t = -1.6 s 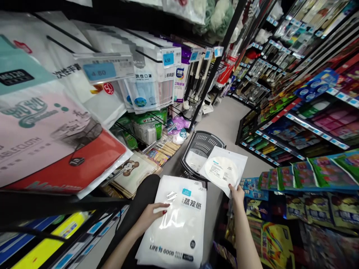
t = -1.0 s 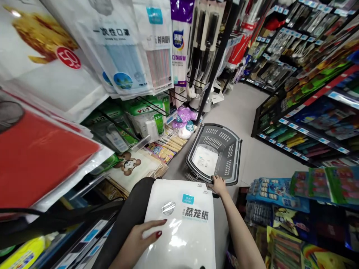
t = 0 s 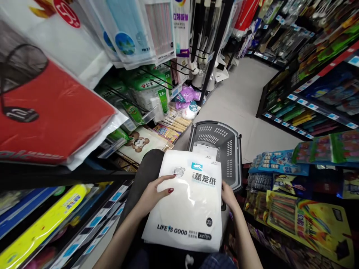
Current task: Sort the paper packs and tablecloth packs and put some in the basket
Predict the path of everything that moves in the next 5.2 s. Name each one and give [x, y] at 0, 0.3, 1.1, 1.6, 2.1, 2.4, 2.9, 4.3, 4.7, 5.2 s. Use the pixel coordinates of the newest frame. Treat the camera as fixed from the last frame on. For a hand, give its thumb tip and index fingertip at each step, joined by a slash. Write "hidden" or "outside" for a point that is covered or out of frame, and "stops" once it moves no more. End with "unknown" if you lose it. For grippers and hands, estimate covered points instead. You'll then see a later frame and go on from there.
stack of white steamer paper packs: [186, 200] [188, 196] [191, 190] [188, 187] [167, 190] [167, 190] [165, 190] [192, 186] stops
white steamer paper pack: hidden [188, 196] [192, 189] [275, 234] [197, 193] [200, 190] [198, 190] [245, 164] hidden hidden
left hand: [172, 189]/[175, 177] [177, 179]/[173, 155] [175, 170]/[179, 162] [177, 171]/[180, 161] [178, 174]/[180, 163] [180, 173]/[182, 161] stops
right hand: [217, 185]/[215, 182] [215, 185]/[220, 181] [224, 183]/[225, 183] [292, 198]/[295, 199] [210, 176]/[215, 172] [222, 192]/[227, 186] [223, 193]/[228, 190] [259, 171]/[264, 167] [234, 164]/[233, 165] [218, 190]/[224, 188]

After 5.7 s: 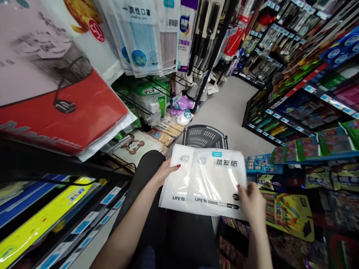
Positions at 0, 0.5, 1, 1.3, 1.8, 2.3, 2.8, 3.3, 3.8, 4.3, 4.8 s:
stack of white steamer paper packs: [178, 181] [166, 193] [168, 193] [166, 194] [173, 194] [173, 195] [192, 180] [193, 179] [193, 180] [166, 193] [186, 180]
white steamer paper pack: [218, 183] [196, 186] [197, 186] [200, 184] [209, 167] [209, 168] [243, 153] [205, 149] hidden hidden hidden
white steamer paper pack: hidden hidden hidden hidden hidden hidden hidden hidden [192, 181] [195, 181] [242, 189]
right hand: [241, 187]/[244, 188] [176, 191]/[173, 188] [214, 181]/[219, 177] [220, 179]/[223, 180] [224, 179]/[229, 176] [225, 178]/[228, 176] [246, 163]/[251, 163] [223, 165]/[223, 167] [216, 183]/[218, 185] [216, 182]/[216, 185] [263, 185]/[263, 188]

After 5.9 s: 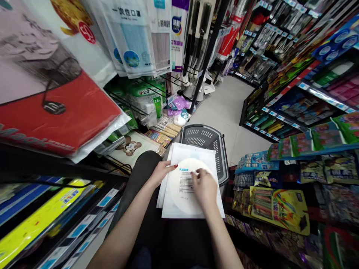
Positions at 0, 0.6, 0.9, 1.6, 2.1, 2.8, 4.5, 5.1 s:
stack of white steamer paper packs: [163, 191] [161, 192] [161, 194] [162, 191] [162, 190] [162, 191] [189, 181] [181, 180]
white steamer paper pack: hidden hidden hidden hidden hidden hidden [192, 179] [223, 169]
right hand: [193, 173]/[196, 173] [212, 181]/[212, 177] [214, 178]/[215, 175] [214, 184]/[215, 184] [215, 186]/[215, 186] [217, 186]/[219, 189] [219, 176]/[221, 181] [203, 174]/[201, 171]

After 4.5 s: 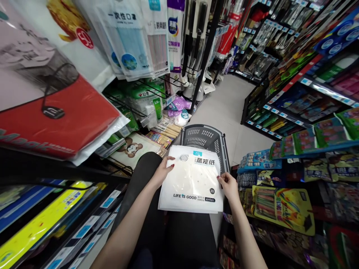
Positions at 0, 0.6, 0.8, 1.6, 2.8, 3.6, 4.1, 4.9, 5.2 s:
stack of white steamer paper packs: [190, 182] [181, 181] [161, 201] [162, 196] [162, 195] [171, 185] [163, 195] [164, 194] [187, 180]
white steamer paper pack: [192, 179] [221, 169] [192, 180] [190, 181] [189, 182] [206, 171] [191, 182] [196, 182] [236, 170]
left hand: [175, 165]/[174, 160] [175, 163]/[178, 165] [175, 163]/[176, 167] [179, 167]/[180, 166] [179, 167]/[180, 166] [170, 158]/[179, 165] [178, 168]/[179, 169] [178, 165]/[180, 167] [180, 170]/[180, 166]
right hand: [219, 176]/[221, 181] [201, 175]/[200, 171] [167, 180]/[166, 174] [212, 181]/[217, 185] [212, 184]/[216, 187] [193, 176]/[190, 175] [209, 175]/[215, 173] [223, 184]/[224, 188] [261, 176]/[262, 175]

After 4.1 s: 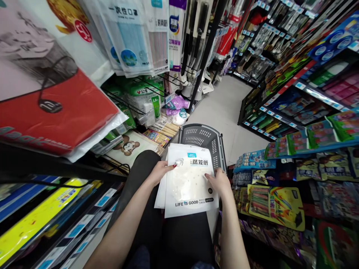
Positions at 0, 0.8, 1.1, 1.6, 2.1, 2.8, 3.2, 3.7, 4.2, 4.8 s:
stack of white steamer paper packs: [161, 193] [162, 192] [185, 178] [183, 183] [172, 183] [171, 185] [175, 186] [153, 197] [155, 195] [149, 197]
white steamer paper pack: [190, 180] [194, 180] [233, 169] [233, 156] [199, 154] [198, 155] [198, 155] hidden hidden hidden
white steamer paper pack: hidden hidden hidden hidden hidden hidden [175, 186] [194, 187] [200, 187] [181, 190]
left hand: [177, 166]/[177, 167] [177, 164]/[178, 165] [178, 168]/[178, 164] [173, 169]/[172, 165] [160, 172]/[157, 170] [157, 173]/[154, 171] [162, 173]/[158, 164] [160, 174]/[160, 163] [151, 171]/[164, 176] [163, 177]/[165, 178]
right hand: [207, 174]/[213, 171] [220, 183]/[221, 186] [256, 175]/[257, 174] [238, 158]/[236, 157] [206, 159]/[204, 158] [195, 166]/[195, 168] [205, 173]/[205, 177] [216, 189]/[219, 192] [173, 196]/[172, 187] [209, 193]/[211, 192]

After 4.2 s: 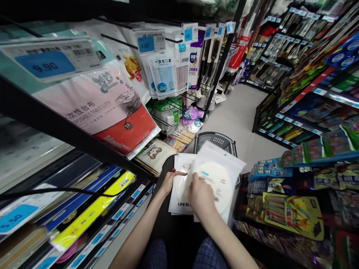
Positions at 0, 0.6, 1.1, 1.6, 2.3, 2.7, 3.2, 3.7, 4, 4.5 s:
stack of white steamer paper packs: [179, 188] [175, 190] [174, 192] [176, 169] [175, 197] [174, 198] [174, 201] stops
white steamer paper pack: [215, 183] [199, 188] [198, 189] [197, 189] [202, 186] [199, 190] [203, 190] [201, 190] [202, 190] [202, 185]
left hand: [177, 170]/[185, 175] [185, 175]/[186, 177] [185, 176]/[185, 177] [185, 176]/[185, 176] [182, 175]/[184, 179] [185, 177]/[185, 176] [186, 177]/[185, 176] [186, 176]/[185, 176] [185, 177]/[185, 176] [176, 170]/[179, 176]
right hand: [195, 188]/[194, 181] [222, 192]/[224, 192] [220, 193]/[225, 196] [219, 193]/[222, 199] [186, 191]/[183, 190] [218, 183]/[223, 181] [224, 187]/[228, 191] [225, 188]/[227, 192] [226, 187]/[228, 191] [183, 185]/[183, 184]

